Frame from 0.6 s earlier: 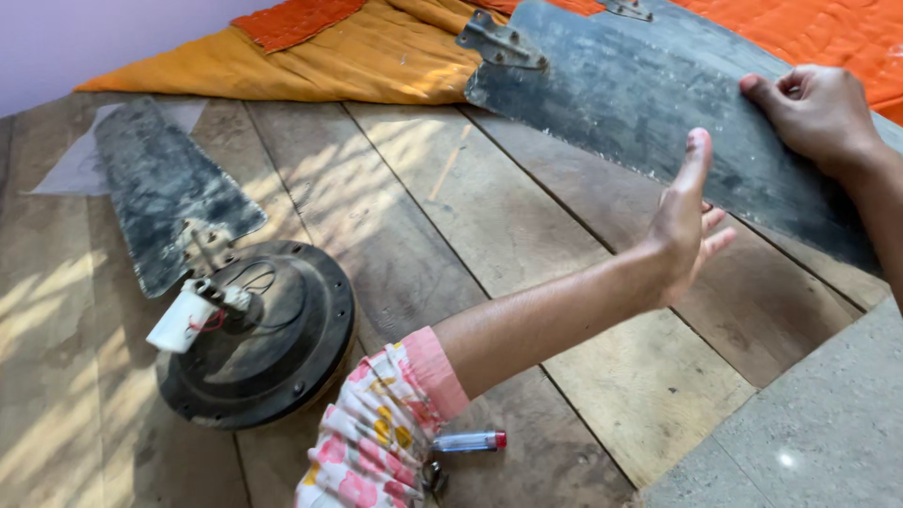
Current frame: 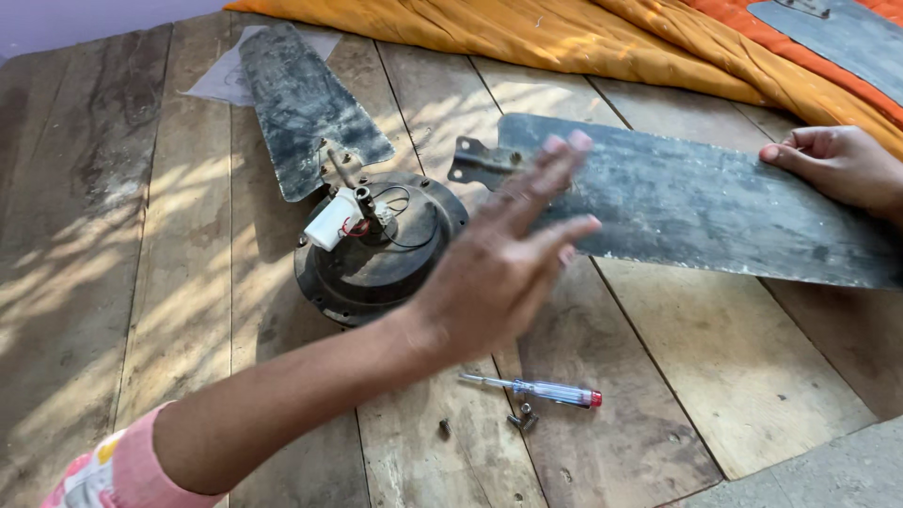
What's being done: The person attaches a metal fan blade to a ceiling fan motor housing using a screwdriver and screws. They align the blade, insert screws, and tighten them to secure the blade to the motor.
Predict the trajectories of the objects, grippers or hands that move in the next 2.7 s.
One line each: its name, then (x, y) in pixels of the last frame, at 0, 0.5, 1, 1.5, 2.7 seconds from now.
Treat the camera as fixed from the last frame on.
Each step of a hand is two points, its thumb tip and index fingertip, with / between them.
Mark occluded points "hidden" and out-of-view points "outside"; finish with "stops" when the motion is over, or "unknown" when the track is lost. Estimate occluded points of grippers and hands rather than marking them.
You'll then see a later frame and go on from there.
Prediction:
dark grey metal fan blade: (691, 200) (692, 238) (678, 231) (682, 229) (667, 229)
left hand: (571, 247)/(589, 218) (444, 242)/(469, 221) (439, 243)/(465, 215) (443, 247)/(468, 217) (461, 242)/(473, 214)
right hand: (765, 154)/(774, 176) (741, 175)/(761, 192) (726, 174)/(751, 190) (724, 170)/(741, 174) (450, 385)/(431, 379)

